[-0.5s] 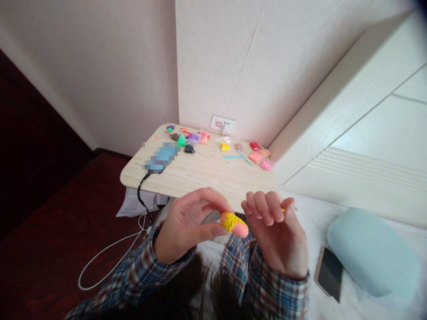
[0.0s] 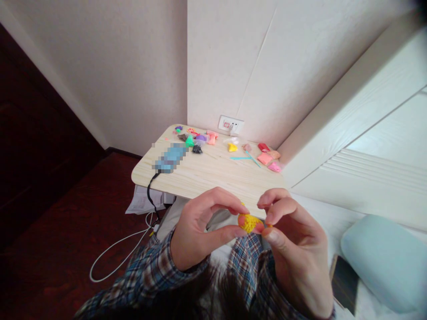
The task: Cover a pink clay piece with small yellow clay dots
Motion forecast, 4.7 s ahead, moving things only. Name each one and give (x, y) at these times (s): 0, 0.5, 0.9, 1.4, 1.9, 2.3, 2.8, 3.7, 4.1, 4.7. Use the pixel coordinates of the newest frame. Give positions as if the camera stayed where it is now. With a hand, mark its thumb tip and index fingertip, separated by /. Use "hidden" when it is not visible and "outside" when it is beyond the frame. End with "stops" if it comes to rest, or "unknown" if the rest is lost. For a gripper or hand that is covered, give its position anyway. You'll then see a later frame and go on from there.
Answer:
pink clay piece with yellow dots: (251, 224) (249, 223) (249, 223) (249, 223) (249, 220) (254, 230) (263, 269) (263, 267) (263, 267) (261, 264)
small yellow clay lump: hidden (243, 204) (243, 204) (243, 203) (240, 201) (245, 207) (259, 237) (261, 238) (264, 239) (306, 217)
left hand: (252, 233)/(247, 218) (252, 234)/(249, 219) (254, 235)/(249, 218) (251, 232)/(249, 219) (249, 229)/(248, 215) (256, 237)/(255, 222) (266, 293)/(265, 264) (267, 292)/(265, 263) (269, 302)/(265, 263) (267, 291)/(266, 261)
right hand: (256, 225)/(264, 228) (251, 226)/(254, 228) (258, 227)/(255, 230) (258, 217)/(256, 219) (365, 225)/(320, 194) (357, 218)/(338, 210) (261, 238)/(255, 240) (263, 234)/(255, 234) (256, 232)/(255, 240) (307, 209)/(298, 220)

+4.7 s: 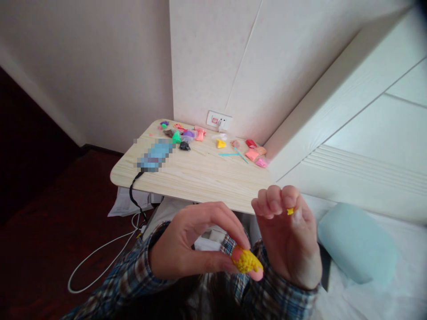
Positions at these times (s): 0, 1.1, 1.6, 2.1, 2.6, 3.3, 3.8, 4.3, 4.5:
pink clay piece with yellow dots: (248, 263) (194, 286) (192, 274) (190, 263) (179, 268) (217, 260) (229, 266) (232, 269) (232, 262)
small yellow clay lump: (290, 212) (264, 238) (203, 234) (232, 225) (229, 215) (227, 205) (241, 203) (254, 202) (253, 203)
left hand: (253, 291)/(252, 260) (193, 269)/(204, 245) unknown
right hand: (291, 204)/(283, 215) (263, 229)/(257, 238) (203, 231)/(190, 247) (238, 214)/(232, 226) (230, 208)/(229, 216) (228, 205)/(230, 200) (235, 199)/(233, 205) (244, 199)/(245, 208) (237, 202)/(237, 203)

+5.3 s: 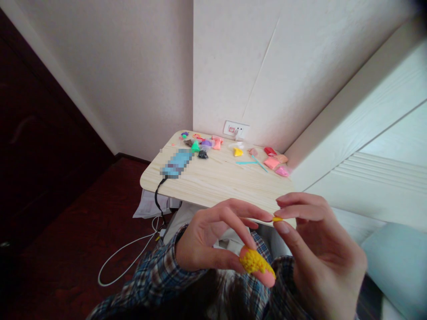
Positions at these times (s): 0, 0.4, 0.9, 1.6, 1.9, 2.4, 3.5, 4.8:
pink clay piece with yellow dots: (258, 267) (257, 270) (257, 276) (254, 272) (254, 270) (250, 265) (247, 243) (239, 211)
small yellow clay lump: (277, 220) (271, 227) (273, 238) (269, 243) (268, 236) (263, 233) (257, 222) hidden
left hand: (253, 293)/(251, 249) (259, 294)/(251, 262) (258, 298)/(249, 260) (252, 286)/(238, 263) (255, 287)/(236, 257) (248, 279)/(237, 254) (241, 257)/(233, 235) (238, 209)/(233, 204)
right hand: (269, 216)/(270, 220) (267, 222)/(264, 229) (268, 231)/(266, 241) (269, 236)/(264, 244) (266, 231)/(265, 236) (287, 218)/(285, 223) (273, 188)/(267, 194) (278, 195)/(269, 211)

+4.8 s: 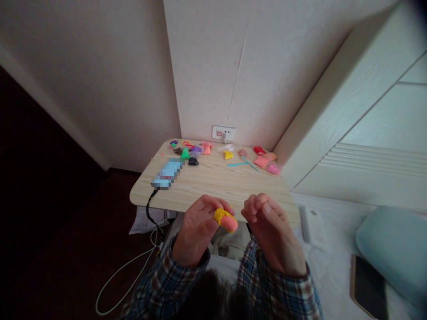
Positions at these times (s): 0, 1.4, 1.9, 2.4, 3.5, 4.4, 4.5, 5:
pink clay piece with yellow dots: (225, 220) (225, 213) (230, 213) (233, 219) (233, 221) (236, 224) (236, 222) (237, 219)
left hand: (223, 220)/(221, 214) (225, 215)/(219, 208) (234, 221)/(227, 211) (236, 228)/(233, 217) (238, 230)/(233, 220) (237, 233)/(234, 219) (237, 231)/(233, 218) (238, 228)/(236, 222)
right hand: (263, 199)/(258, 216) (250, 203)/(249, 213) (238, 206)/(233, 210) (243, 219)/(231, 214) (247, 221)/(241, 224) (248, 217)/(236, 219) (246, 217)/(234, 216) (246, 212)/(240, 209)

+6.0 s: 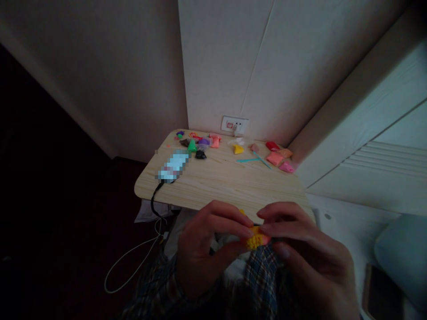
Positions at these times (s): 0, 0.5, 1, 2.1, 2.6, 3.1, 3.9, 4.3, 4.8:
pink clay piece with yellow dots: (256, 237) (251, 233) (250, 233) (270, 288) (268, 284) (260, 275) (255, 265) (254, 257) (257, 246)
small yellow clay lump: (242, 212) (237, 208) (237, 209) hidden (262, 247) (257, 241) (251, 235) (249, 229) (246, 222)
left hand: (259, 248)/(257, 239) (255, 243)/(249, 234) (255, 243)/(248, 232) outside/(268, 286) outside/(263, 281) outside/(253, 269) (257, 293)/(247, 256) (258, 281)/(248, 250) (261, 267)/(253, 247)
right hand: (264, 239)/(255, 236) (272, 243)/(256, 235) (272, 239)/(254, 235) (261, 244)/(260, 254) (264, 229)/(262, 242) (292, 211)/(267, 216) (285, 212)/(275, 226) (281, 220)/(276, 229) (279, 231)/(267, 241)

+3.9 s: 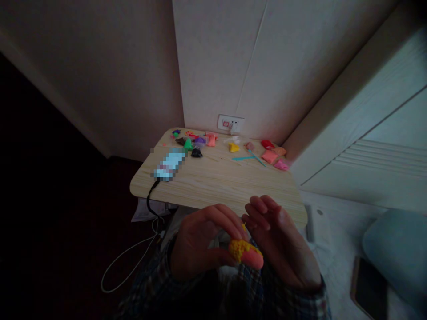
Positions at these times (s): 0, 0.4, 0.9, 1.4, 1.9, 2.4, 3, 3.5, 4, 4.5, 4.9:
pink clay piece with yellow dots: (246, 254) (245, 246) (248, 236) (247, 235) (246, 238) (244, 233) (244, 230) (245, 232) (258, 262) stops
small yellow clay lump: (244, 227) (241, 220) (238, 214) (235, 208) (234, 209) (233, 206) (231, 205) (232, 207) (239, 216) (247, 225) (253, 232)
left hand: (248, 279)/(239, 246) (249, 269)/(240, 240) (252, 255)/(245, 237) (254, 247)/(249, 240) (254, 253)/(247, 239) (251, 249)/(243, 231) (249, 243)/(242, 230) (248, 248)/(241, 231) (267, 285)/(257, 262) (271, 287)/(260, 261) (262, 282)/(252, 255)
right hand: (275, 204)/(267, 218) (272, 212)/(267, 221) (269, 221)/(257, 231) (254, 231)/(245, 227) (252, 232)/(239, 220) (258, 237)/(251, 219) (262, 238)/(253, 223) (280, 236)/(264, 227) (251, 226)/(241, 226) (249, 225)/(251, 235) (246, 218)/(249, 235)

